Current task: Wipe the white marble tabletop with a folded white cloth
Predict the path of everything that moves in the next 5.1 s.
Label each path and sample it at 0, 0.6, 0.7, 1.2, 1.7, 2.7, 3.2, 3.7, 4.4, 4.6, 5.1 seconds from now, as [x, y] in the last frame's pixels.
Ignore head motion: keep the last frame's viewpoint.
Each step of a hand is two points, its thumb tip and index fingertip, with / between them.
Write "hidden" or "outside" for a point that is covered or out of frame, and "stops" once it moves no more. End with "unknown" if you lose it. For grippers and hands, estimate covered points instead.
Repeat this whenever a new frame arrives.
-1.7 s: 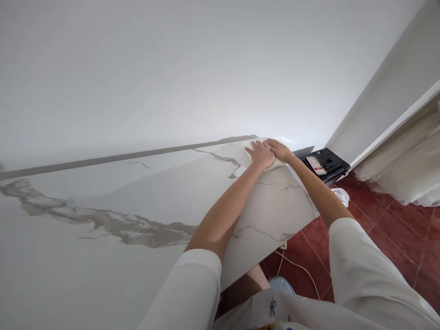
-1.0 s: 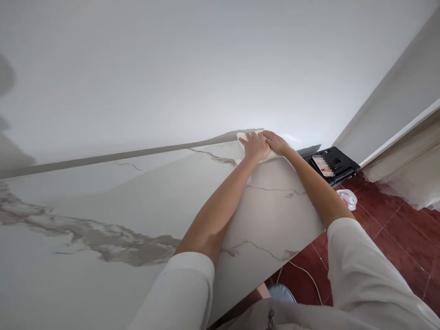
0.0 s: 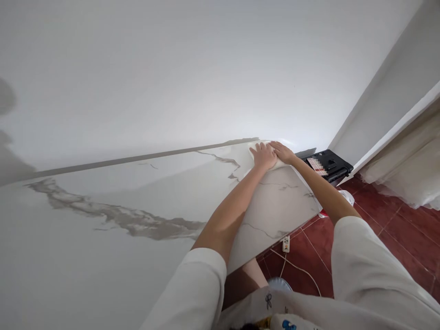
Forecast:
folded white cloth: [266, 156] [278, 177] [279, 178] [291, 193] [298, 186] [278, 155] [271, 147] [268, 148] [251, 162] [242, 168] [186, 196]
left hand: [273, 151]/[268, 146] [285, 172]/[279, 163] [287, 175]/[280, 165] [301, 189]/[291, 176] [307, 182]/[297, 170] [281, 149]/[276, 143] [275, 142]/[271, 137] [271, 144]/[267, 138] [252, 157]/[248, 149] [242, 163]/[240, 154] [177, 196]/[186, 181]
right hand: [273, 149]/[267, 144] [283, 169]/[276, 161] [285, 171]/[277, 163] [296, 182]/[287, 174] [304, 177]/[293, 170] [283, 149]/[275, 143] [277, 142]/[271, 138] [275, 143]/[269, 137] [257, 154]/[252, 147] [249, 159]/[244, 150] [191, 186]/[189, 172]

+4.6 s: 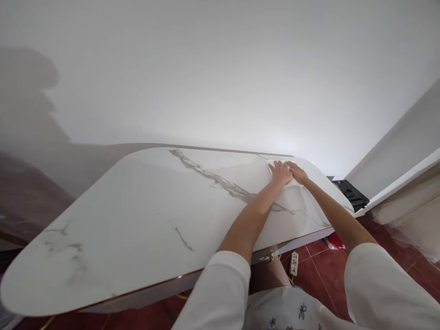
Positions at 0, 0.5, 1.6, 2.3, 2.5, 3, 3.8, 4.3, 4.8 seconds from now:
folded white cloth: [283, 174] [249, 183] [96, 252] [143, 184] [146, 175] [153, 164] [175, 160] [157, 183] [135, 222]
left hand: [288, 169]/[284, 163] [251, 179]/[253, 172] [85, 245]/[106, 217] [136, 179]/[153, 167] [142, 170]/[155, 161] [151, 157]/[160, 151] [172, 156]/[183, 149] [154, 177]/[168, 165] [125, 216]/[145, 194]
right hand: [290, 168]/[285, 162] [254, 176]/[251, 167] [96, 240]/[108, 210] [145, 176]/[151, 165] [149, 168]/[153, 159] [155, 156]/[159, 149] [177, 154]/[183, 147] [161, 175]/[169, 163] [132, 214]/[145, 191]

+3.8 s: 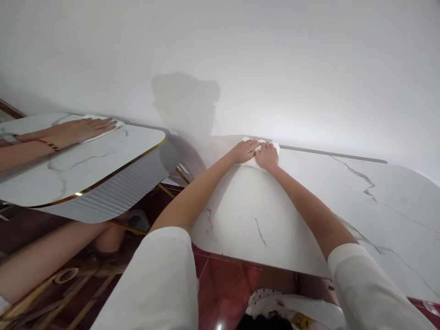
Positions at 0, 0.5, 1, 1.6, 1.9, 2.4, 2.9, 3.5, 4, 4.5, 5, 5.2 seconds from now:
folded white cloth: [257, 154] [246, 173] [234, 200] [230, 220] [238, 222] [248, 181] [252, 159] [260, 154] [261, 164] [247, 200] [237, 227] [247, 231]
left hand: [256, 151]/[263, 145] [245, 168]/[253, 159] [230, 196]/[240, 181] [227, 217]/[234, 197] [236, 216]/[241, 197] [245, 172]/[251, 162] [250, 152]/[256, 146] [259, 146]/[263, 142] [260, 158]/[265, 151] [244, 195]/[252, 181] [233, 219]/[243, 199] [245, 225]/[249, 203]
right hand: [259, 150]/[263, 143] [249, 167]/[253, 157] [233, 195]/[240, 179] [231, 217]/[237, 196] [240, 217]/[244, 196] [252, 177]/[253, 168] [255, 153]/[257, 149] [264, 148]/[264, 144] [264, 160]/[267, 153] [249, 198]/[255, 182] [239, 225]/[244, 203] [252, 230]/[254, 207]

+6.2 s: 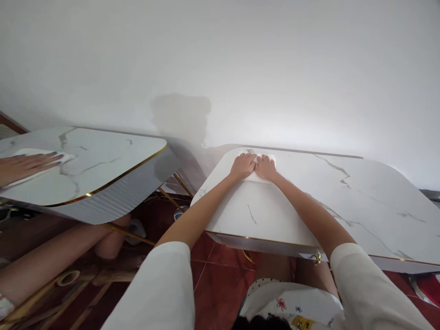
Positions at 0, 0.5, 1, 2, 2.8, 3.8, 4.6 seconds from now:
folded white cloth: [255, 168] [257, 157] [259, 155] [265, 161] [256, 185] [256, 220] [264, 179]
left hand: [253, 162]/[257, 156] [255, 151]/[259, 148] [258, 150]/[261, 146] [264, 156]/[267, 150] [254, 180]/[260, 170] [253, 215]/[253, 197] [263, 173]/[267, 165]
right hand: [257, 163]/[258, 158] [259, 152]/[259, 148] [262, 151]/[262, 146] [268, 157]/[270, 151] [259, 182]/[261, 171] [259, 219]/[258, 200] [267, 175]/[267, 166]

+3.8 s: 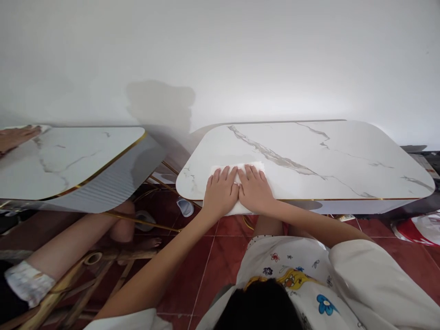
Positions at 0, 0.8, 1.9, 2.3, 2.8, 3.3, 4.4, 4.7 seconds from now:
folded white cloth: [238, 187] [245, 152] [247, 130] [252, 128] [254, 133] [251, 147] [243, 187] [252, 185]
left hand: [234, 183]/[235, 168] [243, 146]/[247, 138] [245, 123]/[248, 120] [251, 122]/[253, 119] [253, 129]/[255, 123] [249, 142]/[253, 135] [238, 182]/[242, 168] [247, 180]/[249, 166]
right hand: [239, 185]/[238, 170] [247, 147]/[247, 139] [249, 124]/[248, 120] [254, 122]/[253, 120] [256, 129]/[256, 123] [253, 143]/[254, 135] [243, 185]/[245, 168] [252, 183]/[252, 167]

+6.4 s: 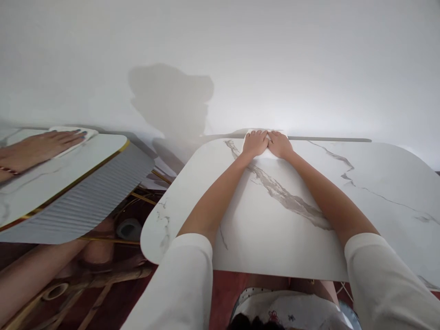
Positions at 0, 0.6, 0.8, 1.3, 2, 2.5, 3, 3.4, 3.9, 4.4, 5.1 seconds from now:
folded white cloth: [267, 144] [273, 149] [274, 155] [274, 168] [263, 233] [270, 246] [278, 240] [277, 207] [276, 163] [273, 147] [280, 146]
left hand: [265, 138]/[268, 133] [272, 144]/[276, 136] [273, 149]/[276, 140] [271, 162]/[275, 151] [259, 227]/[262, 202] [267, 238]/[269, 211] [275, 234]/[275, 207] [275, 202]/[277, 183] [275, 159]/[278, 150] [272, 142]/[276, 136] [281, 141]/[284, 135]
right hand: [270, 140]/[267, 134] [277, 145]/[275, 136] [278, 151]/[276, 141] [278, 162]/[277, 151] [269, 228]/[268, 203] [279, 242]/[275, 213] [283, 237]/[278, 209] [282, 202]/[278, 184] [281, 159]/[277, 150] [278, 141]/[275, 137] [287, 140]/[283, 137]

